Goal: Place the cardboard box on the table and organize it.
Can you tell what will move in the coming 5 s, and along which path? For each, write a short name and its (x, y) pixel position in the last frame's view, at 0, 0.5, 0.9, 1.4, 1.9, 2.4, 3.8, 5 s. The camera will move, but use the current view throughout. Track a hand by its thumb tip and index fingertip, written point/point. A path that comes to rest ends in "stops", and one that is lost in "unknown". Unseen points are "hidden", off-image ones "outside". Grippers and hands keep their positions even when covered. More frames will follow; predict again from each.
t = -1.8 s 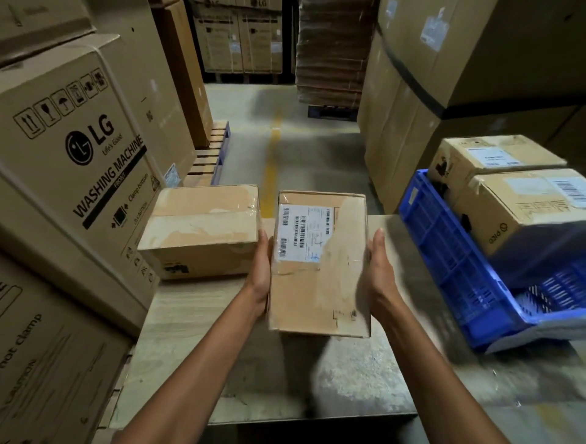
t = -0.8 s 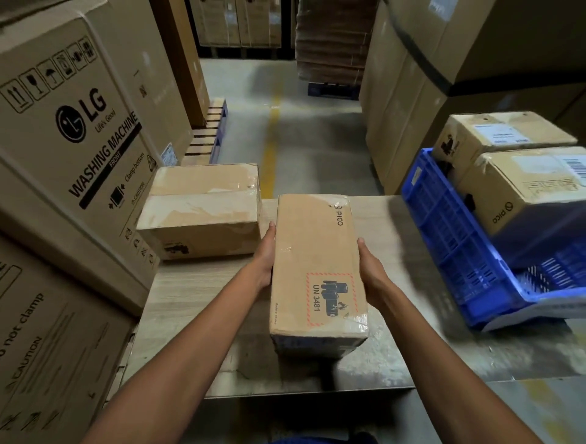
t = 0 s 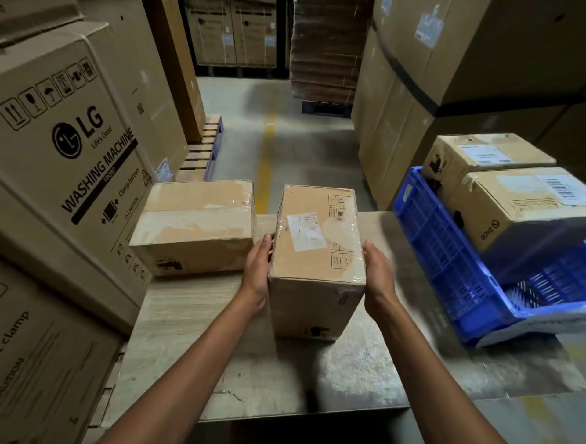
brown PICO cardboard box with shipping label: (316, 261) (317, 261) (316, 263) (315, 261) (327, 260) (392, 267) (319, 210) (164, 172)
left hand: (271, 237)/(286, 236) (308, 259)/(309, 258) (317, 244)/(315, 223) (309, 217)/(310, 207) (298, 214)/(295, 198) (388, 225)/(374, 208) (246, 187)/(235, 181) (156, 171)/(151, 161)
right hand: (364, 241)/(348, 250) (334, 260)/(331, 256) (322, 240)/(325, 233) (315, 221)/(319, 213) (337, 224)/(337, 225) (416, 226)/(413, 224) (362, 189)/(366, 178) (195, 170)/(212, 150)

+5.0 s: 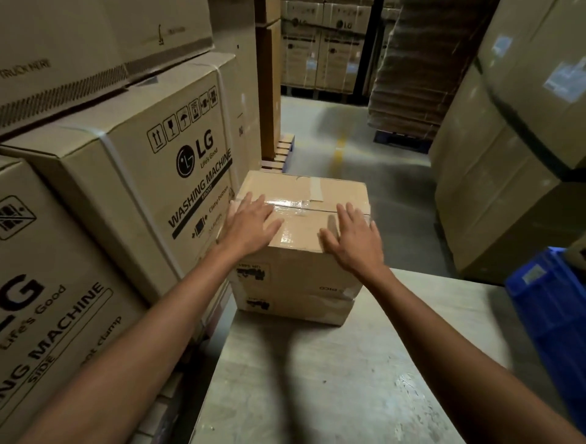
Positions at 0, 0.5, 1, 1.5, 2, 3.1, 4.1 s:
brown PICO cardboard box with shipping label: (300, 229) (294, 230) (287, 231) stops
left hand: (281, 218)/(272, 204) (302, 217)/(303, 191) outside unknown
right hand: (323, 226)/(339, 204) (341, 231)/(359, 204) outside unknown

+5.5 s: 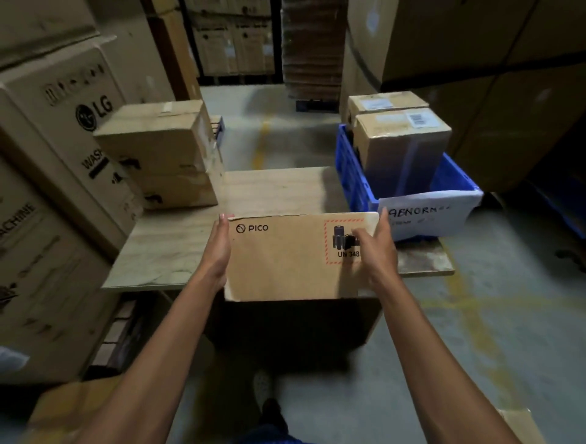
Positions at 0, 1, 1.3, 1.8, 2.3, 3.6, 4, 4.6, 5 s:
brown PICO cardboard box with wide pale tape: (302, 256) (265, 198) stops
left hand: (226, 213)/(241, 225) (225, 215)/(224, 211) (233, 215)/(237, 214) (240, 206)/(242, 202) (246, 192)/(246, 186) (262, 199)/(267, 189) (266, 215)/(268, 210) (284, 204)/(289, 200) (288, 194)/(293, 183)
right hand: (355, 225)/(383, 204) (299, 209)/(311, 205) (267, 212)/(270, 210) (243, 202)/(252, 203) (241, 199)/(255, 187) (267, 200)/(274, 192) (272, 211)/(276, 211) (287, 200)/(297, 203) (288, 190)/(296, 184)

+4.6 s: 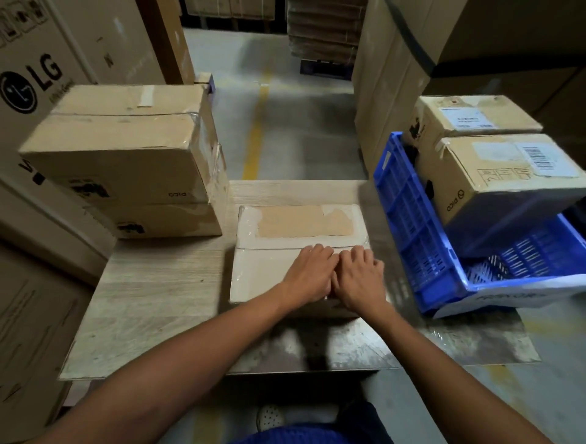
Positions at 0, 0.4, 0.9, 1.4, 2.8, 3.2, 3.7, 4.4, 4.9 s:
brown PICO cardboard box with wide pale tape: (302, 259) (303, 259) (306, 260) (303, 258) (294, 249) (297, 251) (298, 249) (295, 248) (293, 247)
left hand: (328, 271)/(333, 261) (332, 251)/(337, 231) (298, 231)/(281, 208) (245, 189)/(234, 187) (256, 232)/(257, 222) (264, 222)/(262, 216) (297, 226)/(289, 217) (331, 251)/(329, 241) (330, 224)/(321, 210)
right hand: (334, 268)/(345, 266) (334, 250)/(340, 232) (326, 242)/(338, 222) (346, 205)/(376, 194) (260, 237)/(269, 227) (268, 228)/(273, 213) (295, 230)/(297, 222) (335, 255)/(335, 250) (324, 236)/(333, 222)

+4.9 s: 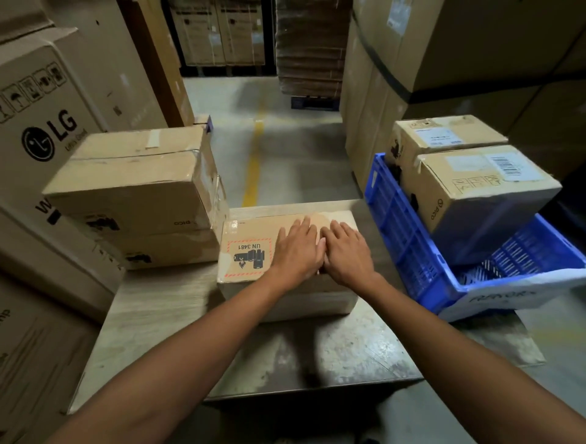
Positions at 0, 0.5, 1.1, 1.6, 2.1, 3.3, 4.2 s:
left hand: (322, 239)/(314, 227) (267, 223)/(252, 215) (241, 235)/(235, 231) (243, 284)/(233, 277) (262, 294)/(262, 292) (278, 256)/(274, 237) (297, 288)/(299, 282)
right hand: (319, 250)/(326, 238) (315, 232)/(341, 212) (329, 240)/(355, 218) (331, 279)/(347, 279) (280, 298)/(283, 287) (273, 269)/(283, 241) (302, 290)/(310, 291)

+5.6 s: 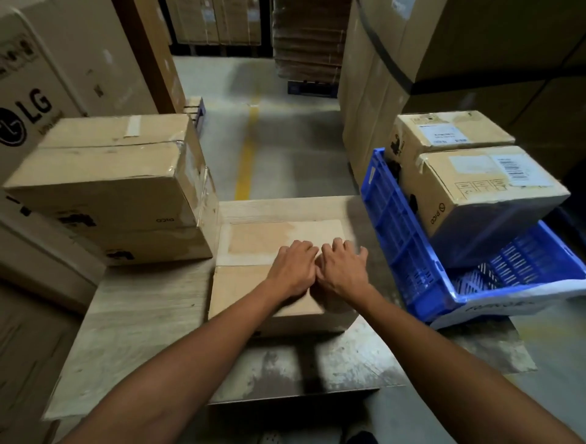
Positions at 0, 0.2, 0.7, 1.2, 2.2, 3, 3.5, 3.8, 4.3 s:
brown PICO cardboard box with wide pale tape: (284, 276) (285, 275) (285, 275) (290, 266) (285, 264) stops
left hand: (313, 258)/(316, 249) (308, 254)/(305, 236) (249, 240)/(231, 221) (231, 214)/(226, 205) (245, 271)/(242, 260) (263, 231)/(265, 222) (276, 252)/(279, 243) (281, 257)/(278, 253) (315, 266)/(312, 271)
right hand: (316, 259)/(327, 256) (309, 258)/(321, 238) (313, 256)/(328, 241) (333, 210)/(355, 203) (255, 268)/(258, 262) (263, 243)/(276, 221) (277, 256)/(285, 241) (284, 263)/(287, 258) (323, 273)/(327, 275)

